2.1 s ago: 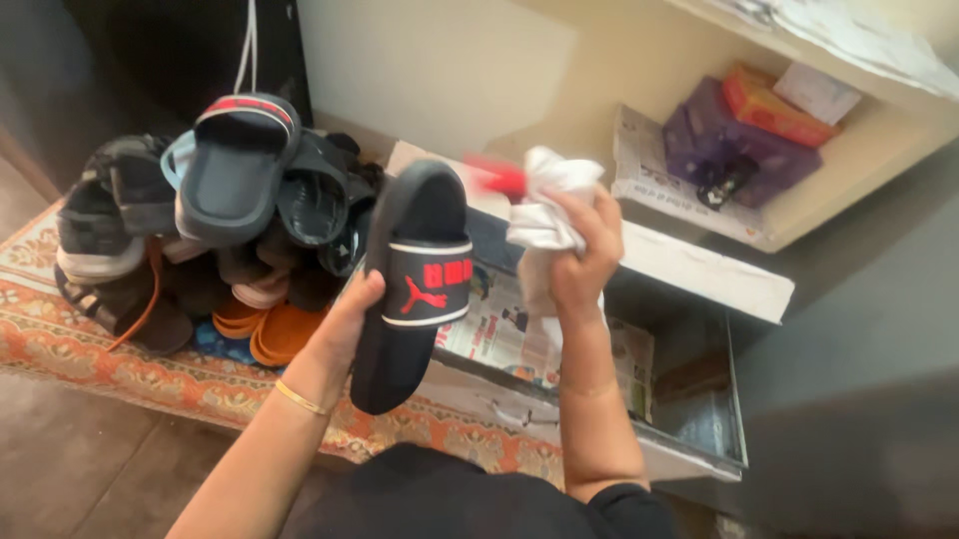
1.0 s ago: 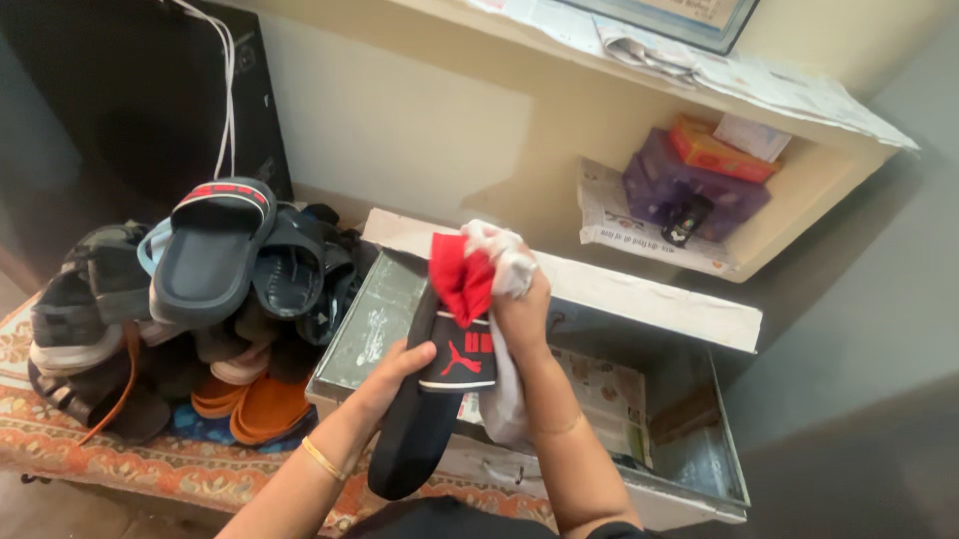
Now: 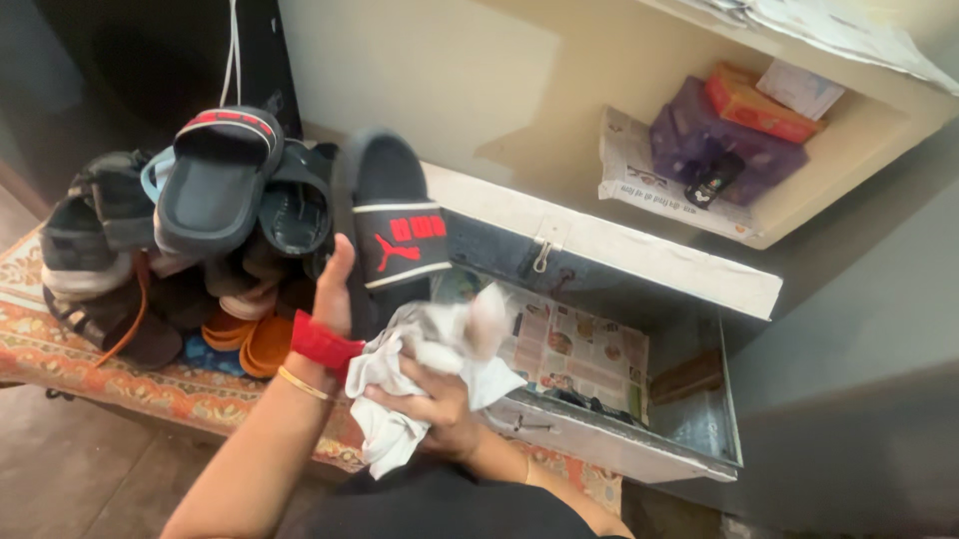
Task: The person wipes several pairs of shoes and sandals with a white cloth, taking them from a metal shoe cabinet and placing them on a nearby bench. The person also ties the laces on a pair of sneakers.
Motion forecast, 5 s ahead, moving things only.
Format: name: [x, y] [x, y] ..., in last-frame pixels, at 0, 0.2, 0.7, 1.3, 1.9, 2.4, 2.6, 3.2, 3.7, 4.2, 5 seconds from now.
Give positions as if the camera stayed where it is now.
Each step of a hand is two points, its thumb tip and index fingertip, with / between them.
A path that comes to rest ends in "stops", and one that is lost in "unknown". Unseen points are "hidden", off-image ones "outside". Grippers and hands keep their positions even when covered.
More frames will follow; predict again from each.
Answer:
black Puma slide sandal: [390, 240] [365, 256] [348, 247] [333, 182] [300, 197] [297, 221] [299, 234] [424, 354] stops
white and red cloth: [412, 367] [430, 398] [394, 420] [433, 405] [428, 406] [439, 426] [457, 439] [683, 458] [692, 469] [585, 367] [432, 411]
black and grey sneaker: [587, 401] [587, 401] [587, 401] [587, 401] [587, 401] [587, 401] [587, 401] [587, 401] [583, 405] [597, 289] [521, 254]
left hand: [340, 239]/[403, 230] [310, 222]/[379, 216] [317, 216]/[355, 208] [311, 128]/[339, 136] [308, 165]/[266, 122] [278, 189]/[277, 160] [305, 208]/[302, 181] [524, 425]/[529, 392] [522, 402]/[517, 389] [504, 344]/[507, 333] [419, 302]/[427, 270]
right hand: [390, 419]/[385, 388] [418, 416]/[406, 380] [388, 465]/[376, 421] [448, 408]/[435, 375] [446, 408]/[430, 370] [437, 424]/[433, 397] [454, 437]/[451, 409] [698, 457]/[711, 438] [715, 457]/[728, 450] [546, 384]/[586, 369] [440, 426]/[440, 381]

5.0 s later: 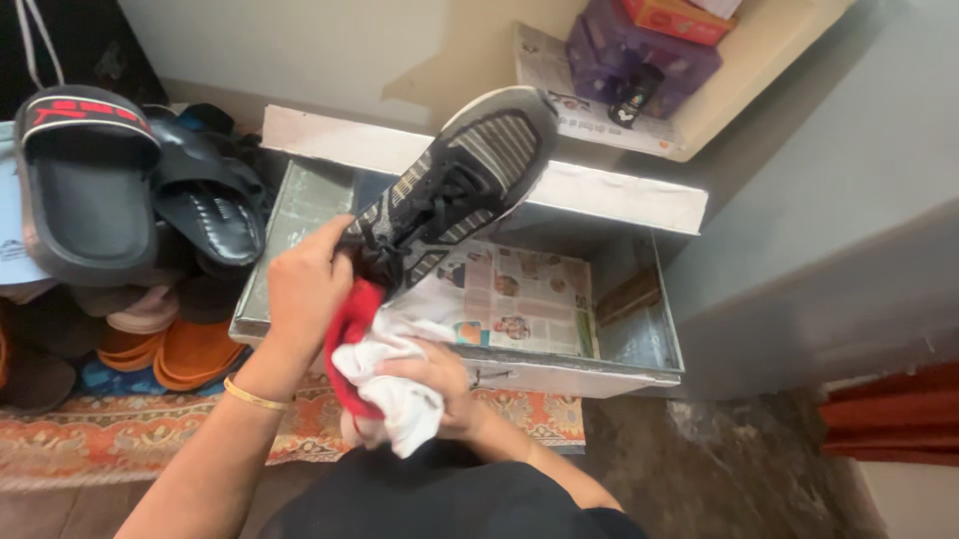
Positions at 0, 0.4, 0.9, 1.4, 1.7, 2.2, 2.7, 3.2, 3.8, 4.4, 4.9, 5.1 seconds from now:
black Puma slide sandal: [369, 304] [369, 304] [369, 304] [369, 304] [369, 304] [369, 304] [369, 304] [369, 304] [369, 304] [384, 297] [415, 195] [361, 233]
black Puma slide sandal: [90, 183] [90, 183] [90, 183] [90, 183] [90, 183] [90, 183] [90, 183] [90, 183] [90, 183] [110, 174] [68, 126] [79, 101]
white and red cloth: [382, 367] [452, 273] [535, 261] [494, 284] [505, 288] [490, 308] [444, 320] [350, 331] [295, 372] [279, 403] stops
black and grey sneaker: [450, 187] [432, 212] [396, 264] [345, 254] [362, 262] [356, 267] [349, 239] [227, 403] [204, 395] [204, 395] [204, 395] hidden
left hand: [348, 254]/[351, 218] [372, 262]/[366, 228] [301, 222]/[310, 195] [260, 210]/[260, 183] [310, 215]/[314, 195] [273, 216]/[271, 194] [237, 208]/[237, 190] [144, 403]/[129, 392] [203, 335]/[193, 331] [134, 166]/[45, 163] [123, 170]/[88, 115] [167, 162]/[157, 123]
right hand: [393, 381]/[386, 335] [416, 265]/[408, 228] [531, 248]/[544, 212] [460, 310]/[456, 280] [473, 290]/[506, 218] [479, 304]/[478, 263] [402, 330]/[377, 317] [406, 364]/[432, 307] [324, 418]/[299, 372] [376, 305]/[383, 279] [521, 244]/[503, 232] [477, 256]/[469, 240]

